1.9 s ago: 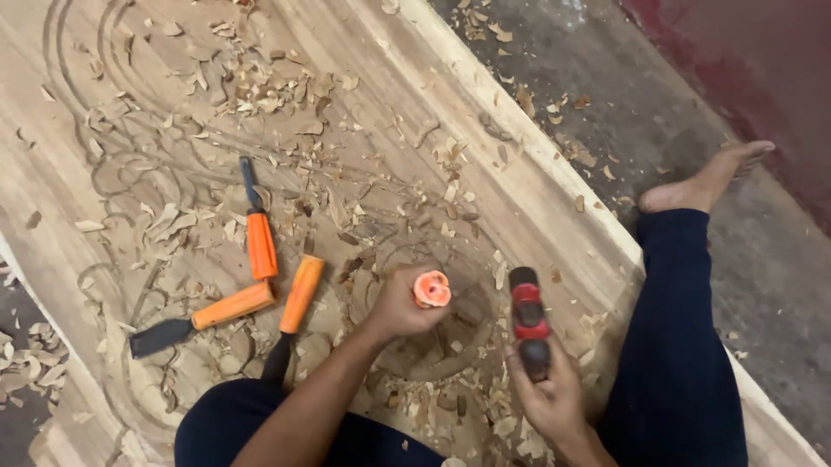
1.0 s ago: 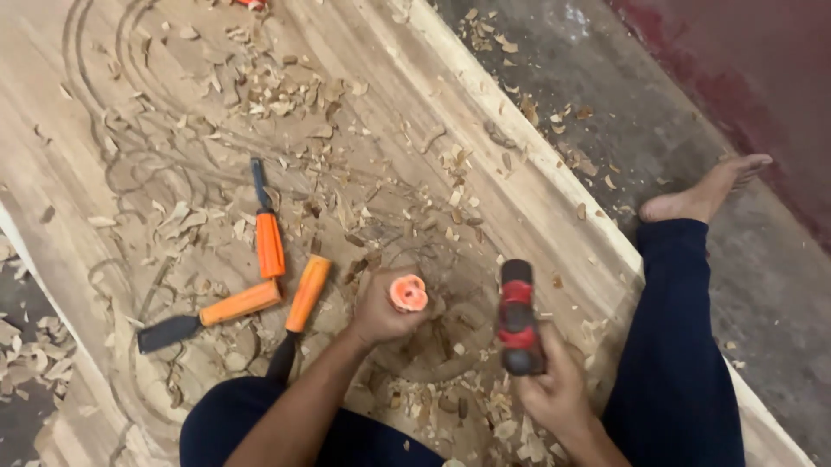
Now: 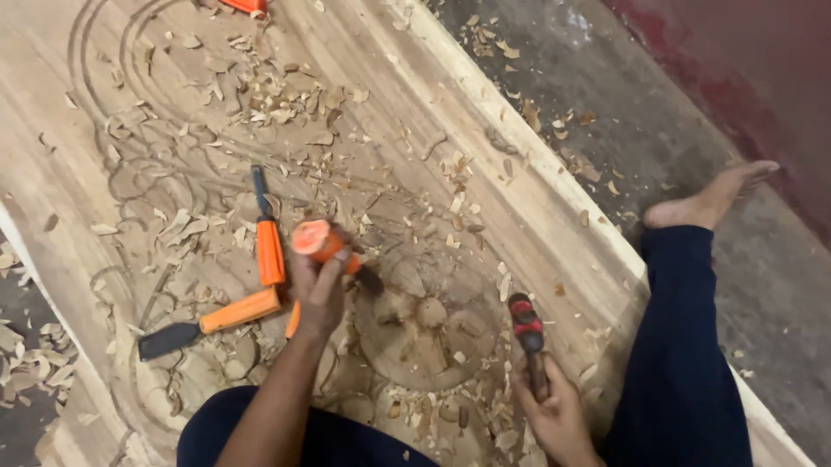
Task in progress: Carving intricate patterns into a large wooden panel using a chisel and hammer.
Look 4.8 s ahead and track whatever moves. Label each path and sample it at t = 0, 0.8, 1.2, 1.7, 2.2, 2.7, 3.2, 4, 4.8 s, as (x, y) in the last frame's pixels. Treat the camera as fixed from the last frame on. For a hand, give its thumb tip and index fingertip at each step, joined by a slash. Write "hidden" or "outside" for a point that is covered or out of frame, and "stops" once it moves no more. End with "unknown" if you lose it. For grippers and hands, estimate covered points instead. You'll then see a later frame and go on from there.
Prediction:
wide chisel with battered orange handle: (338, 256) (402, 247) (408, 250) (417, 249) (370, 243) (429, 262) (437, 276) (464, 280) (421, 269)
red and black hammer with wooden handle: (532, 353) (523, 358) (527, 355) (643, 372) (514, 317) (565, 338) (502, 296) (633, 358) (530, 313)
left hand: (341, 252)/(325, 225) (436, 247)/(420, 245) (439, 253)/(426, 248) (444, 252)/(430, 249) (403, 244)/(387, 246) (449, 270)/(437, 263) (456, 281)/(440, 265) (480, 289)/(470, 279) (445, 260)/(430, 252)
right hand: (514, 383)/(520, 367) (504, 392)/(509, 378) (507, 388)/(511, 374) (594, 371)/(601, 371) (510, 334)/(511, 308) (534, 357)/(543, 351) (513, 326)/(516, 304) (563, 350)/(576, 341) (522, 334)/(538, 314)

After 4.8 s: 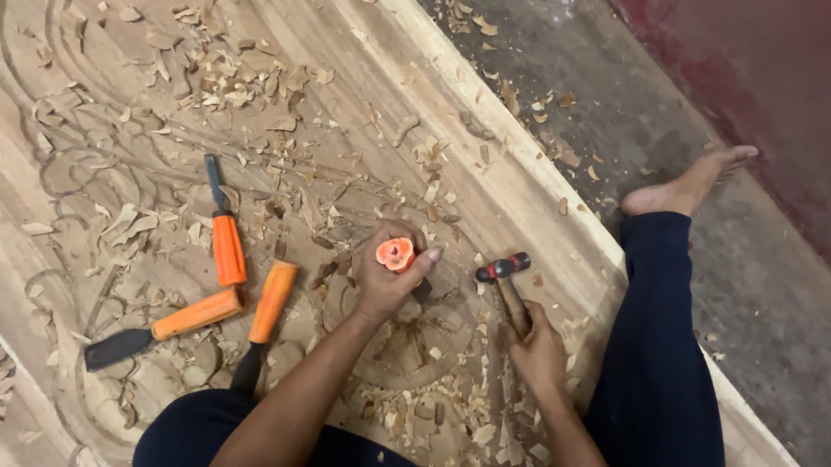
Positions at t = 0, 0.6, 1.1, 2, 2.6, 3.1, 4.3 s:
wide chisel with battered orange handle: (403, 263) (385, 273) (412, 291) (351, 323) (340, 305) (343, 355) (479, 316)
red and black hammer with wooden handle: (513, 304) (511, 302) (629, 378) (526, 330) (526, 330) (513, 316) (754, 420)
left hand: (427, 253)/(411, 245) (411, 254)/(395, 259) (440, 272)/(428, 276) (393, 300)/(373, 312) (378, 292)/(357, 289) (327, 331)/(319, 327) (501, 328)/(495, 318)
right hand: (504, 325)/(521, 304) (503, 329)/(520, 302) (569, 376)/(564, 341) (402, 351)/(414, 317) (415, 336)/(412, 325) (496, 321)/(517, 292) (806, 419)/(761, 364)

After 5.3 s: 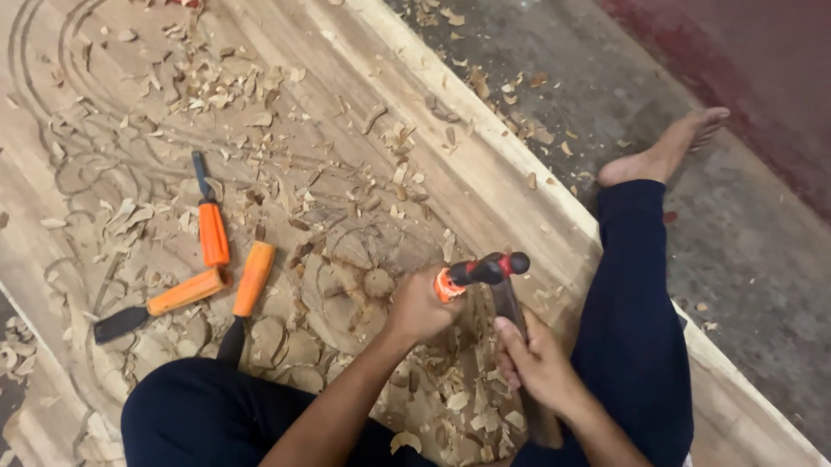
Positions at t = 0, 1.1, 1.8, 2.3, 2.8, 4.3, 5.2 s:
wide chisel with battered orange handle: (435, 291) (323, 307) (344, 298) (469, 347) (464, 326) (297, 312) (346, 319)
red and black hammer with wooden handle: (514, 331) (494, 332) (494, 332) (491, 313) (585, 331) (500, 341) (497, 315)
left hand: (460, 296)/(462, 275) (356, 287)/(338, 299) (369, 301)/(349, 276) (505, 365)/(509, 334) (504, 341)/(508, 315) (329, 293)/(309, 286) (361, 303)/(345, 306)
right hand: (526, 330)/(517, 326) (383, 327)/(396, 307) (419, 350)/(411, 311) (490, 338)/(503, 303) (589, 324)/(593, 294) (378, 330)/(386, 310) (486, 327)/(498, 289)

